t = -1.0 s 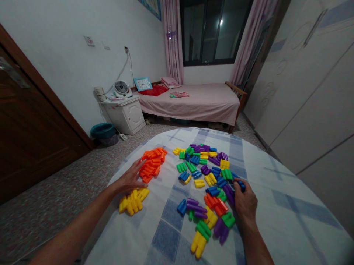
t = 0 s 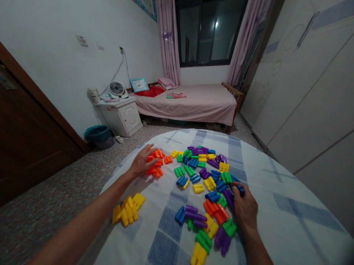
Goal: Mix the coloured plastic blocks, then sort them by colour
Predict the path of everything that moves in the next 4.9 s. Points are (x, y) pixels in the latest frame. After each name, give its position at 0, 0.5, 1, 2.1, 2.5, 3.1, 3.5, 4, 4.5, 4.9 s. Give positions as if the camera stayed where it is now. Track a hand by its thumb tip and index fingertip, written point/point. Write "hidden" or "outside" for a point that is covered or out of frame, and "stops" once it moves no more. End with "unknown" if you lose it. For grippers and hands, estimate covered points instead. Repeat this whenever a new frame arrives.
yellow block: (175, 154) (175, 154) (181, 155) hidden hidden (118, 181) (129, 189) hidden hidden hidden
yellow block: (186, 184) (186, 184) (186, 184) (184, 182) (188, 183) (117, 184) hidden hidden hidden hidden
left hand: (158, 160)/(158, 150) (171, 159)/(176, 150) (181, 159)/(183, 153) (183, 188)/(184, 179) (189, 189)/(191, 180) (127, 180)/(123, 178) (136, 186)/(138, 182) (187, 188)/(191, 183) (199, 189)/(201, 189) (204, 185)/(211, 180)

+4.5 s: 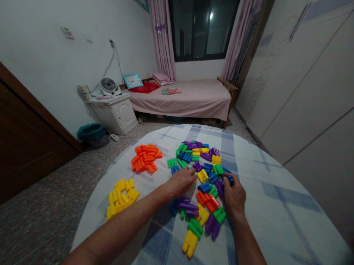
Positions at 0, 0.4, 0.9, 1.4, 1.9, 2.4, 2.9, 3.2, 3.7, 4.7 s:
yellow block: (202, 176) (203, 176) (202, 177) (137, 162) (125, 175) (122, 177) (122, 177) (122, 177) (122, 177) hidden
yellow block: (202, 215) (202, 215) (202, 215) (202, 215) (202, 215) (202, 215) (202, 196) (203, 195) (202, 194) hidden
green block: (195, 228) (195, 228) (195, 228) (195, 228) (195, 228) (195, 228) (194, 199) hidden hidden (190, 195)
purple block: (188, 207) (188, 207) (188, 207) (188, 207) (188, 207) (188, 207) (187, 181) stops
blue block: (174, 206) (174, 206) (174, 206) (174, 206) (174, 206) (174, 206) (170, 190) stops
orange block: (202, 197) (202, 197) (202, 197) (202, 197) (202, 197) (202, 197) (208, 183) stops
orange block: (212, 204) (212, 204) (212, 204) (212, 204) (212, 204) (212, 204) (212, 193) stops
left hand: (192, 182)/(195, 181) (197, 177)/(204, 172) (198, 179)/(203, 175) (138, 164)/(138, 162) (132, 171)/(131, 172) (175, 222)/(179, 211) (188, 205)/(194, 196) (195, 198)/(198, 193) (205, 200)/(202, 189) (116, 176)/(117, 172)

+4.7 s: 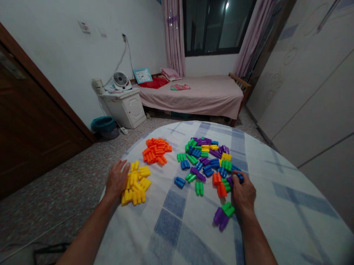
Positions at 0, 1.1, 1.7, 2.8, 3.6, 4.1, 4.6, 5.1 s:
yellow block: (226, 157) (226, 157) (226, 157) (226, 157) (237, 157) (238, 159) (224, 154) (141, 176)
left hand: (130, 165)/(130, 162) (192, 169)/(193, 165) (161, 177)/(159, 179) (221, 164)/(226, 158) (239, 164)/(235, 155) (238, 164)/(239, 155) (227, 160)/(225, 152) (147, 176)/(144, 171)

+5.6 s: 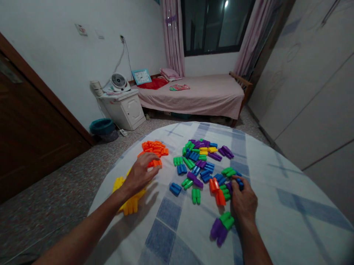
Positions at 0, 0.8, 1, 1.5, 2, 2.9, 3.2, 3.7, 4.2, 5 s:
yellow block: (204, 151) (206, 152) (207, 150) hidden hidden (113, 179) (133, 171) (131, 171) hidden hidden
yellow block: (212, 149) (212, 149) (212, 149) (219, 150) (219, 155) (107, 172) (125, 169) (124, 167) hidden hidden
left hand: (160, 166)/(161, 162) (205, 154)/(206, 151) (208, 151)/(207, 149) (219, 152)/(217, 149) (219, 158)/(220, 154) (114, 171)/(114, 168) (127, 171)/(128, 164) (125, 170)/(126, 163) (125, 166)/(127, 162) (168, 162)/(172, 156)

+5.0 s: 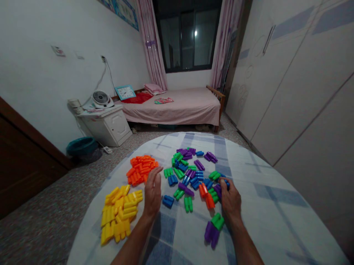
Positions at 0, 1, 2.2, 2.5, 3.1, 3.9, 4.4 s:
orange block: (203, 190) (203, 190) (203, 190) (203, 190) (199, 197) (190, 193) (190, 193)
orange block: (210, 201) (210, 201) (210, 201) (210, 201) (200, 216) stops
blue block: (227, 184) (235, 186) (211, 174) (208, 176) (200, 180) (239, 167) (234, 171)
blue block: hidden (204, 180) (204, 180) (204, 180) (202, 184) (235, 169) hidden
left hand: (158, 175)/(161, 169) (165, 166)/(169, 165) (172, 166)/(176, 167) stops
right hand: (223, 180)/(220, 180) (233, 183)/(232, 180) (214, 179)/(215, 171) unknown

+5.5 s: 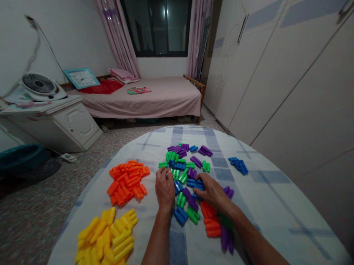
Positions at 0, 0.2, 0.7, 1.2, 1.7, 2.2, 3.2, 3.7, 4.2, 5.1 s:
bunch of blue blocks: (196, 185) (196, 184) (194, 186) (196, 188) (246, 153) (239, 161) stops
blue block: (178, 187) (178, 187) (178, 187) (178, 187) (178, 187) (178, 187) (178, 187) (183, 174) (188, 164) hidden
left hand: (169, 171)/(171, 169) (169, 171)/(171, 170) (169, 171)/(172, 170) (170, 171)/(172, 170) (170, 171)/(172, 169) (163, 170)/(168, 168) (158, 171)/(164, 168) stops
right hand: (197, 188)/(196, 181) (195, 183)/(193, 177) (193, 188)/(189, 178) (198, 184)/(193, 179) (244, 150)/(243, 149) (243, 154)/(241, 153) (180, 188)/(177, 183) (180, 167)/(180, 163) (187, 165)/(185, 156) (212, 151)/(211, 144)

